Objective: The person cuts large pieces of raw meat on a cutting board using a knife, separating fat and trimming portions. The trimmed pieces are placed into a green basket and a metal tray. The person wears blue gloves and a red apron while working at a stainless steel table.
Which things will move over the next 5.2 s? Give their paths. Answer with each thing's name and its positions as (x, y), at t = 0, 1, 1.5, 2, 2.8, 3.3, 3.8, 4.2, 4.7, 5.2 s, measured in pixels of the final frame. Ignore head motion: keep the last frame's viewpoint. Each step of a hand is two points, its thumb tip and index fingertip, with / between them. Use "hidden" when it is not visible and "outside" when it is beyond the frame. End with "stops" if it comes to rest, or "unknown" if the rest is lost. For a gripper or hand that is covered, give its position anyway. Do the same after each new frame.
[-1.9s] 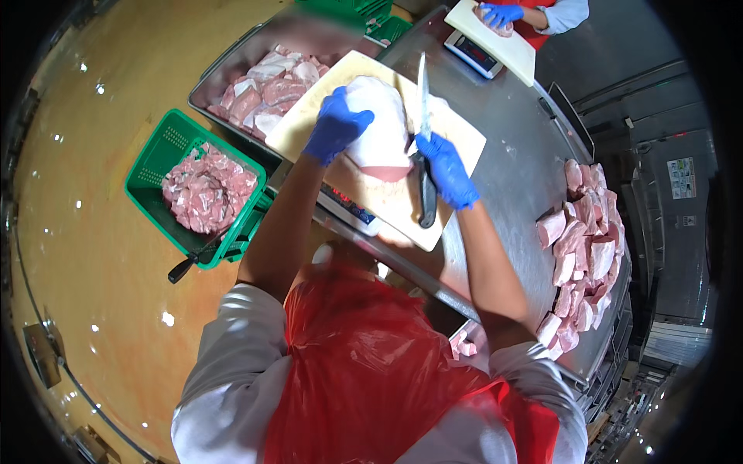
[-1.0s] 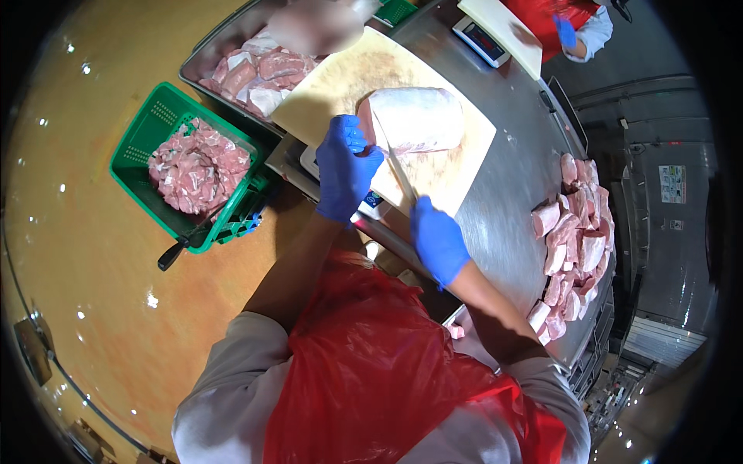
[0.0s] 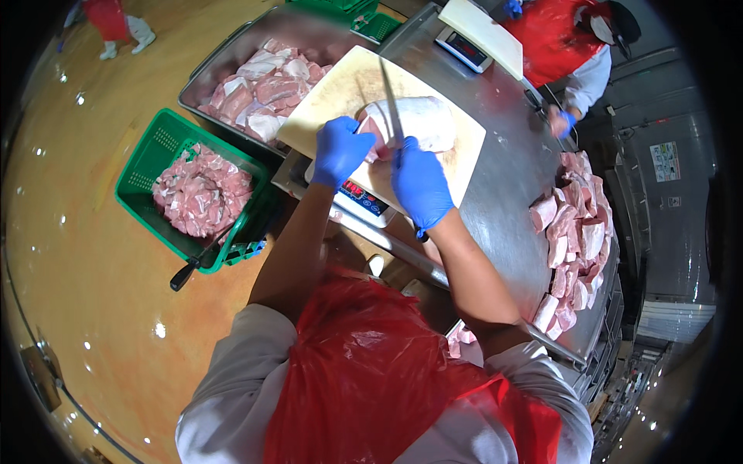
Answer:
black-handled knife: (396, 125) (392, 134) (464, 163) (444, 132) (465, 183) (391, 221) (506, 161) (472, 180) (427, 181) (435, 168)
large fat-covered pork piece: (410, 125) (407, 128) (407, 128) (406, 125) (414, 124) (414, 124) (417, 128) (426, 136) stops
pink pork slice with fat edge: (369, 137) (392, 242) hidden hidden hidden hidden hidden hidden hidden hidden
left hand: (370, 137)/(361, 137) (379, 228)/(375, 225) (237, 137)/(233, 123) (361, 167)/(366, 135) (376, 159)/(378, 140) (204, 155)/(197, 147) (432, 134)/(399, 93) (417, 154)/(415, 102) (364, 168)/(362, 163) (398, 173)/(397, 163)
right hand: (390, 155)/(406, 155) (398, 166)/(409, 166) (459, 158)/(454, 168) (440, 141)/(443, 144) (481, 205)/(487, 203) (424, 245)/(425, 236) (502, 179)/(496, 186) (473, 204)/(478, 206) (440, 201)/(438, 188) (444, 195)/(451, 192)

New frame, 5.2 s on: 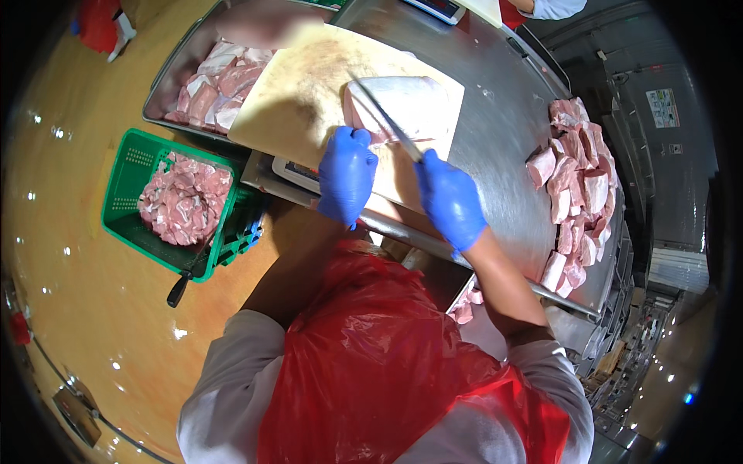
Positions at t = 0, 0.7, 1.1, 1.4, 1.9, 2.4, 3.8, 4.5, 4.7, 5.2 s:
black-handled knife: (406, 142) (482, 194) (443, 100) (425, 88) (370, 123) (428, 143) (435, 82) (360, 125) (436, 150) (371, 114)
large fat-covered pork piece: (397, 109) (397, 109) (389, 102) (369, 90) (374, 91) (373, 90) (376, 90) (369, 87) stops
left hand: (367, 152)/(364, 142) (183, 205)/(175, 194) (329, 109)/(333, 82) (330, 114)/(332, 92) (316, 144)/(318, 131) (359, 111)/(347, 102) (331, 99)/(332, 80) (308, 176)/(308, 163) (291, 168)/(291, 157) (336, 126)/(330, 131)
right hand: (420, 171)/(428, 167) (476, 205)/(478, 209) (437, 97)/(428, 104) (422, 106)/(424, 113) (383, 148)/(389, 141) (435, 175)/(441, 172) (429, 76)/(419, 82) (382, 146)/(386, 136) (464, 161)/(466, 155) (385, 136)/(393, 132)

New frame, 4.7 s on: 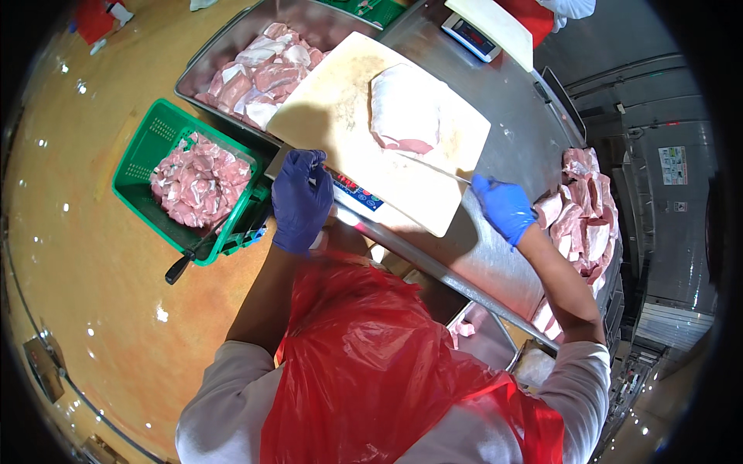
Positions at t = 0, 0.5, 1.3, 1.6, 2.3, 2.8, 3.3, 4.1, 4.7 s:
black-handled knife: (455, 177) (404, 133) (497, 129) (450, 118) (480, 148) (423, 159) (462, 203) (440, 193) (452, 130)
large fat-covered pork piece: (405, 108) (405, 108) (405, 108) (406, 111) (409, 125) (411, 122) stops
left hand: (322, 170)/(324, 159) (370, 139)/(363, 143) (193, 184)/(175, 176) (394, 140)/(386, 109) (376, 97)/(413, 98) (389, 162)/(389, 154) (363, 178)/(359, 172) (365, 163)/(352, 160) (403, 129)/(398, 89)
right hand: (479, 192)/(482, 186) (414, 156)/(422, 154) (489, 140)/(485, 144) (443, 129)/(434, 133) (474, 153)/(466, 162) (432, 181)/(437, 178) (485, 223)/(492, 221) (459, 216)/(459, 205) (448, 128)/(441, 133)

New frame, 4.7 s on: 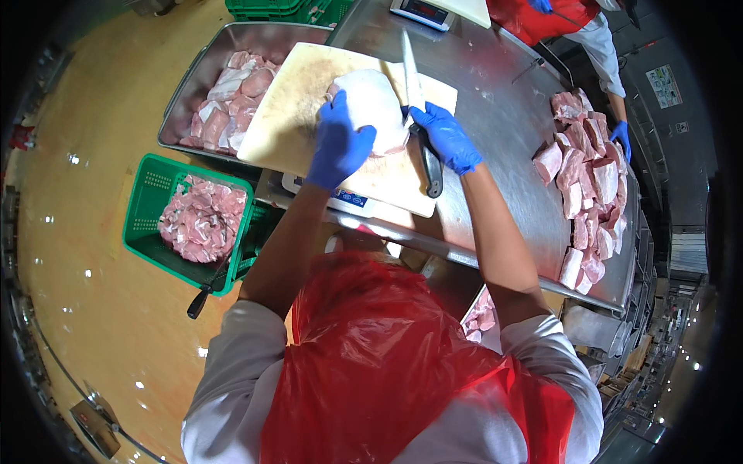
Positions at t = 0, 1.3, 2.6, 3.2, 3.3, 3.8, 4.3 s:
black-handled knife: (416, 110) (391, 137) (467, 125) (457, 162) (450, 160) (399, 146) (403, 119)
left hand: (365, 123)/(347, 87) (332, 136)/(314, 127) (312, 97)/(309, 78) (337, 120)/(342, 109) (349, 132)/(350, 119) (346, 160)/(347, 157) (373, 143)/(366, 142)
right hand: (410, 109)/(406, 116) (405, 170)/(415, 164) (459, 145)/(460, 149) (460, 184)/(463, 186) (454, 182)/(457, 183) (419, 161)/(416, 151) (416, 138)/(420, 135)

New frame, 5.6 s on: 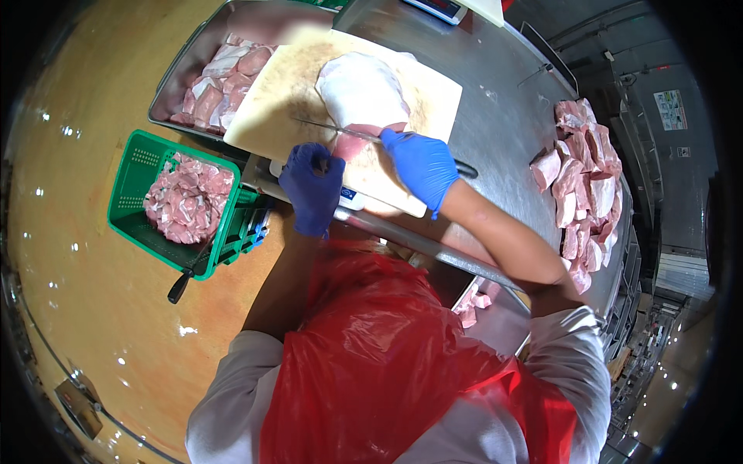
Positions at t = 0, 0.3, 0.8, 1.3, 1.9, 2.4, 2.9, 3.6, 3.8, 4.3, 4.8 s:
black-handled knife: (377, 139) (459, 157) (429, 90) (391, 125) (386, 194) (349, 125) (423, 198) (451, 130) (441, 139) (346, 123) (423, 139)
thin lean pork slice: (349, 144) (275, 164) hidden hidden hidden hidden hidden hidden hidden hidden hidden
thin lean pork slice: hidden hidden hidden hidden hidden (326, 129) (226, 145) hidden hidden hidden hidden
left hand: (332, 159)/(326, 159) (249, 175)/(245, 177) (321, 107)/(306, 83) (292, 95)/(293, 77) (307, 137)/(300, 133) (318, 131)/(303, 127) (210, 152)/(201, 152) (373, 123)/(358, 73) (350, 122)/(362, 79) (337, 147)/(333, 147) (364, 150)/(354, 136)
right hand: (394, 153)/(392, 141) (482, 167)/(478, 158) (421, 87)/(413, 93) (391, 147)/(400, 153) (408, 226)/(410, 214) (357, 158)/(369, 151) (443, 216)/(445, 207) (439, 154)/(440, 157) (435, 165)/(438, 165) (367, 144)/(372, 136) (434, 160)/(441, 159)

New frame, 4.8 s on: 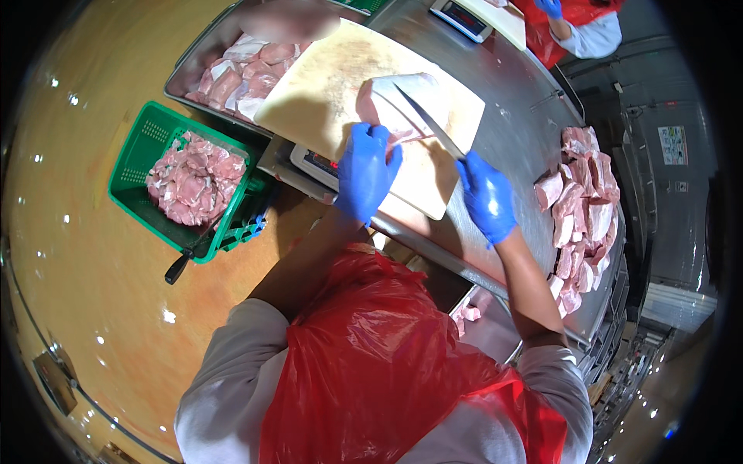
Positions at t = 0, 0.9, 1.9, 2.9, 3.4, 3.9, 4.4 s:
black-handled knife: (449, 145) (506, 177) (458, 125) (469, 177) (451, 132) (404, 145) (515, 194)
left hand: (393, 148)/(384, 134) (198, 196)/(190, 178) (385, 105)/(383, 96) (424, 122)/(434, 113) (389, 131)/(373, 102) (368, 139)/(350, 117) (182, 161)/(175, 155)
right hand: (458, 166)/(464, 166) (502, 190)/(500, 193) (455, 123)/(445, 130) (491, 194)/(491, 185) (451, 155)/(455, 156) (415, 163)/(421, 155) (507, 206)/(504, 210)

